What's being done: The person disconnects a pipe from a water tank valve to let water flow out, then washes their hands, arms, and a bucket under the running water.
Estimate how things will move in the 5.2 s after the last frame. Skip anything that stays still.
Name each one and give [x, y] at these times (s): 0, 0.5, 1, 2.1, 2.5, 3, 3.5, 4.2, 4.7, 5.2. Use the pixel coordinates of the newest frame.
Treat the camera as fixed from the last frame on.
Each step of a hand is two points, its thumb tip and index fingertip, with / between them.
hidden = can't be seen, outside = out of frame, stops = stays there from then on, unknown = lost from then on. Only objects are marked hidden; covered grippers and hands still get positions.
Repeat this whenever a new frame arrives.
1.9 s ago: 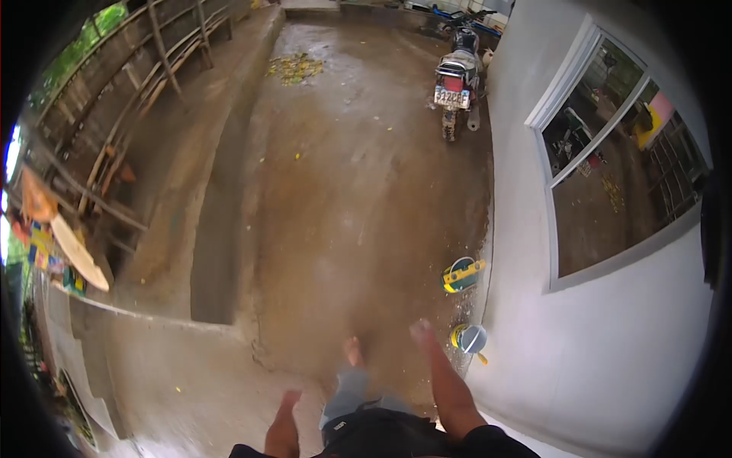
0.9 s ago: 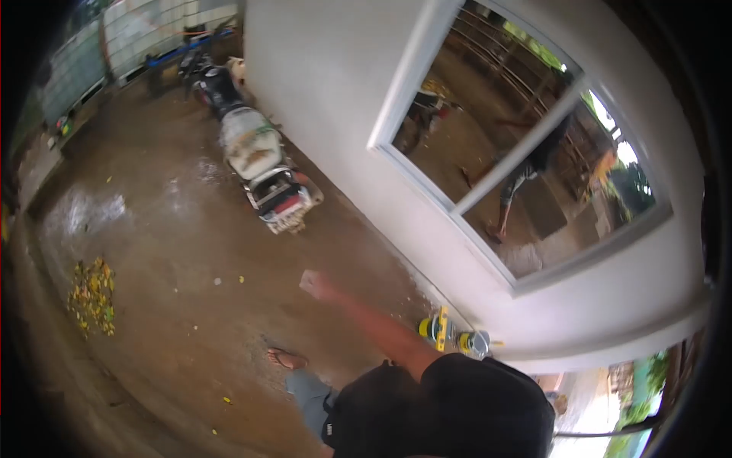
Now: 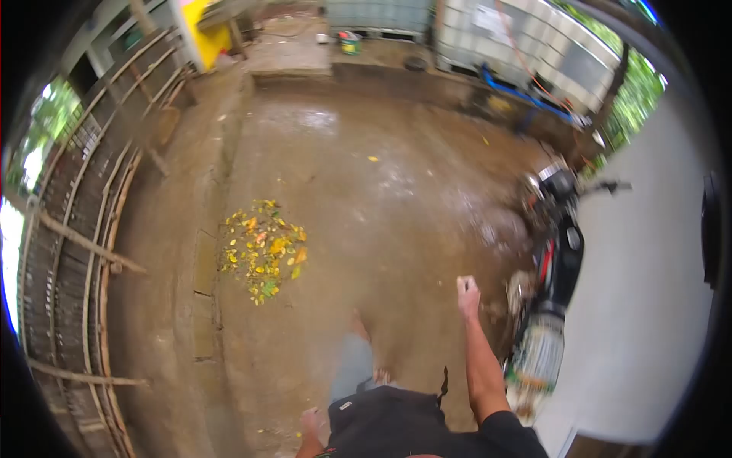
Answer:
orange-handled plastering trowel: hidden [347, 35] [347, 35] [347, 35] [347, 35] [347, 35] [347, 35] [337, 15] [333, 36] [333, 39]
left hand: [318, 410]/[317, 410] [282, 192]/[285, 192] [309, 170]/[310, 172] [341, 28]/[340, 31] [347, 34]/[344, 37] [345, 33]/[343, 34] [345, 32]/[344, 29] [339, 12]/[337, 11] [338, 32]/[336, 32] [339, 35]/[336, 35]
right hand: [460, 283]/[462, 288] [430, 271]/[432, 273] [420, 130]/[422, 134] [362, 32]/[365, 38] [351, 29]/[355, 31] [362, 18]/[362, 20] [367, 18]/[367, 20] [366, 18]/[367, 20] [350, 28]/[351, 29] [354, 31]/[355, 32]

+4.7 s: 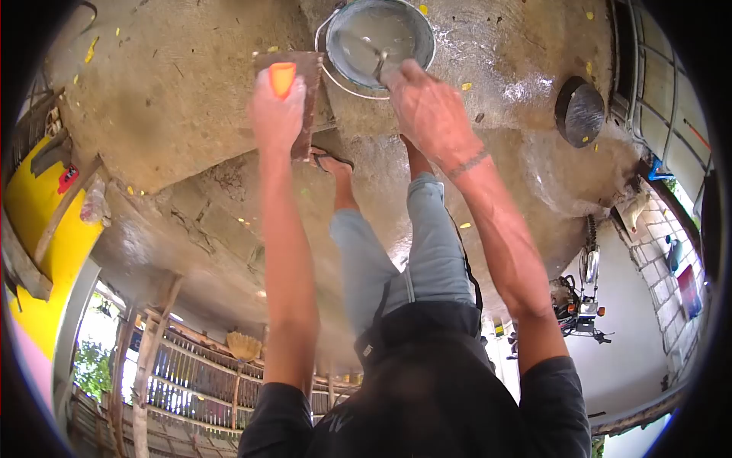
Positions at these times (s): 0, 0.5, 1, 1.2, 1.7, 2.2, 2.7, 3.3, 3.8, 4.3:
green and yellow paint bucket: [379, 44] [379, 44] [379, 44] [379, 44] [379, 44] [379, 61] [339, 59] [234, 202] [199, 77] [164, 100]
orange-handled plastering trowel: [285, 101] [283, 93] [300, 82] [300, 82] [311, 87] [302, 140] [286, 278] [311, 322] [301, 302] [288, 292]
pointed masonry trowel: [375, 57] [392, 40] [386, 60] [422, 49] [469, 65] [460, 66] stops
left hand: [296, 80]/[280, 78] [300, 67]/[280, 71] [312, 51]/[301, 52] [313, 56]/[301, 55] [325, 72]/[319, 59] [313, 131]/[302, 113] [290, 268]/[280, 261] [311, 316]/[305, 310] [303, 301]/[299, 292] [291, 285]/[283, 279]
right hand: [403, 97]/[401, 84] [420, 73]/[419, 64] [430, 101]/[426, 82] [469, 107]/[466, 76] [476, 116]/[475, 109] [384, 114]/[376, 100] [334, 119]/[323, 108] [233, 196]/[237, 184] [188, 66]/[191, 64] [153, 110]/[163, 99]

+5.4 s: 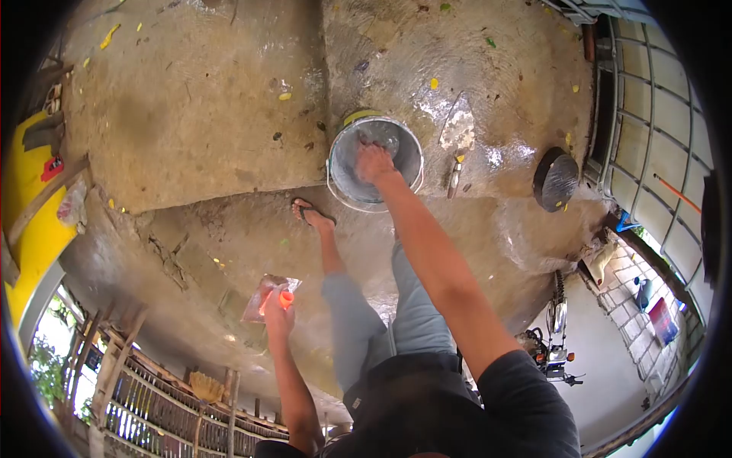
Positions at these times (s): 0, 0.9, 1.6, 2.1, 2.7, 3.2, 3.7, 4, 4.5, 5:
green and yellow paint bucket: [374, 160] [381, 158] [375, 159] [374, 161] [416, 177] [475, 237] [507, 266] [505, 271] [496, 230] [477, 229]
orange-handled plastering trowel: [272, 299] [272, 308] [270, 301] [266, 298] [233, 301] [306, 231] [373, 164] [383, 146] [377, 149] [367, 150]
left hand: [288, 305]/[284, 288] [288, 306]/[280, 294] [285, 303]/[280, 290] [281, 302]/[275, 291] [232, 322]/[218, 317] [294, 283]/[285, 276] [403, 172]/[397, 154] [412, 147]/[411, 134] [393, 146]/[373, 130] [348, 162]/[344, 146]
right hand: [361, 162]/[359, 146] [356, 157]/[355, 140] [362, 158]/[363, 145] [407, 174]/[417, 173] [422, 220]/[417, 217] [468, 269]/[461, 265] [496, 289]/[489, 282] [499, 292]/[493, 291] [496, 264]/[488, 264] [478, 267]/[468, 262]

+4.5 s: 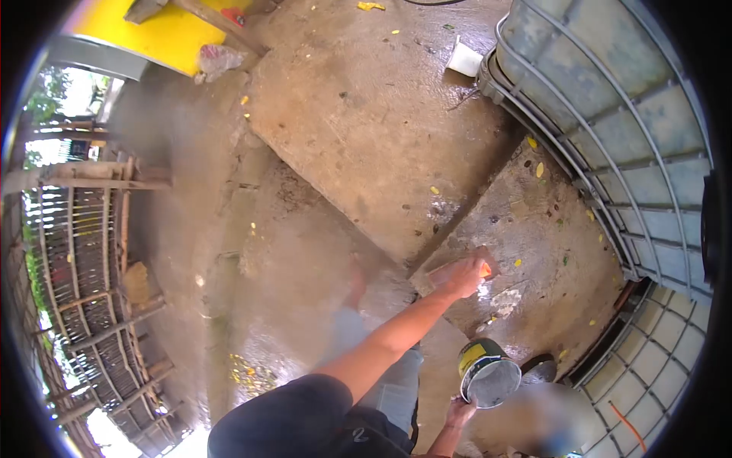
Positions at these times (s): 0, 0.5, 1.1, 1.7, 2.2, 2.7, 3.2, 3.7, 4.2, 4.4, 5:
green and yellow paint bucket: [489, 373] [480, 363] [439, 349] [436, 428] outside [303, 438] [296, 435] [319, 453] [315, 446] [307, 444] [328, 455]
left hand: [484, 280]/[481, 262] [456, 267]/[458, 256] [220, 262]/[219, 257] [378, 313]/[385, 302] [389, 377]/[391, 368] [449, 421]/[452, 415] [443, 405]/[446, 399] [440, 390]/[437, 386] [456, 363]/[448, 356] [458, 361]/[446, 356] [474, 443]/[457, 435]
right hand: [474, 395]/[469, 391] [466, 387]/[462, 380] [421, 367]/[419, 363] [414, 433]/[414, 427] outside [300, 429]/[304, 427] [296, 425]/[301, 424] [313, 444]/[321, 441] [308, 437]/[317, 436] [299, 436]/[307, 436] [324, 449]/[327, 445]

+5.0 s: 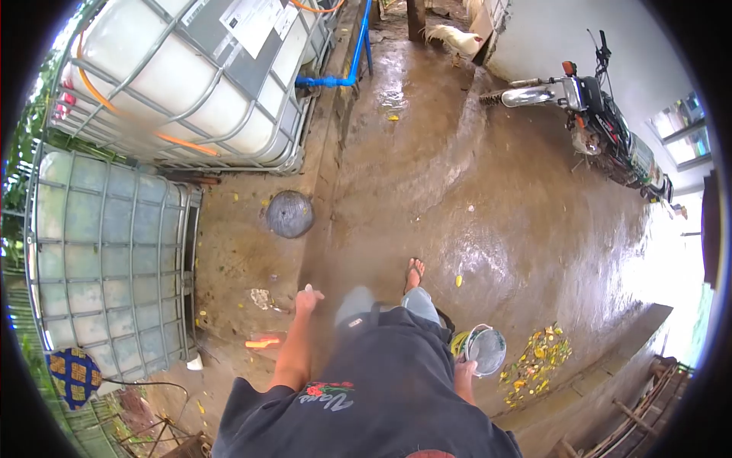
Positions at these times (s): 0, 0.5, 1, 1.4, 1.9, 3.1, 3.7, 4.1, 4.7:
green and yellow paint bucket: [480, 350] [485, 210] [365, 128] [312, 167] [278, 208] hidden [283, 202] stops
left hand: [309, 283]/[321, 297] [353, 236]/[352, 236] [349, 137]/[344, 144] [315, 179]/[318, 188] [287, 214]/[292, 214] [311, 63]/[309, 69] [310, 71]/[305, 68] [306, 75]/[300, 72] [320, 69]/[310, 66]
right hand: [471, 360]/[468, 357] [489, 231]/[495, 227] [380, 125]/[388, 120] [320, 84]/[328, 82] [347, 86]/[350, 85] [363, 83]/[362, 84] [307, 57]/[307, 59] [298, 64]/[300, 66] [325, 81]/[329, 88]

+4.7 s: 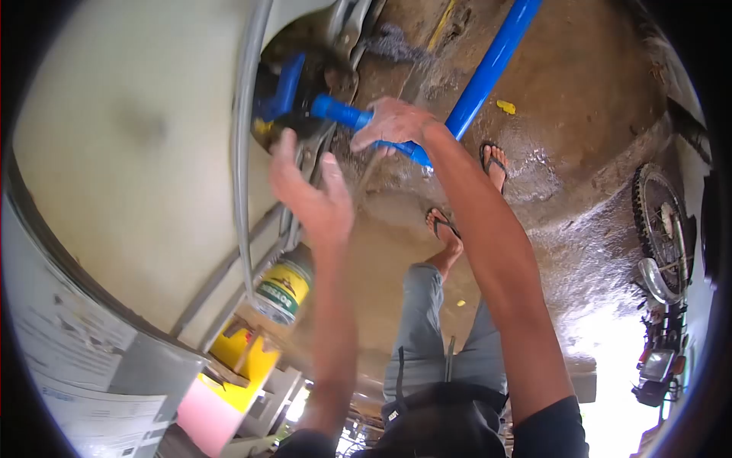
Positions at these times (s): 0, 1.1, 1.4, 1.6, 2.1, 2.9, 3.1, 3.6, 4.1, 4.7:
green and yellow paint bucket: [282, 287] [282, 287] [282, 287] [282, 287] [282, 287] [282, 287] [282, 287] [282, 287] [283, 300] [419, 194]
blue pipe union coupling: [368, 124] [384, 131] [383, 131] [378, 127] [378, 129] [368, 126] [369, 133] [350, 153] [369, 134] [372, 123]
left hand: [332, 156]/[289, 136] [373, 109]/[378, 115] [378, 115]/[375, 101] [367, 127]/[384, 95] [347, 122]/[374, 96] [354, 114]/[369, 112] [351, 124]/[381, 106] [289, 327]/[289, 325] [289, 321]/[290, 313] [402, 222]/[400, 211]
right hand: [357, 148]/[374, 126] [416, 163]/[415, 118] [508, 194]/[516, 156] [477, 166]/[485, 139] [426, 126]/[427, 119] [435, 134]/[478, 113] [372, 147]/[392, 96] [330, 154]/[351, 110] [354, 150]/[374, 105] [366, 151]/[386, 121]

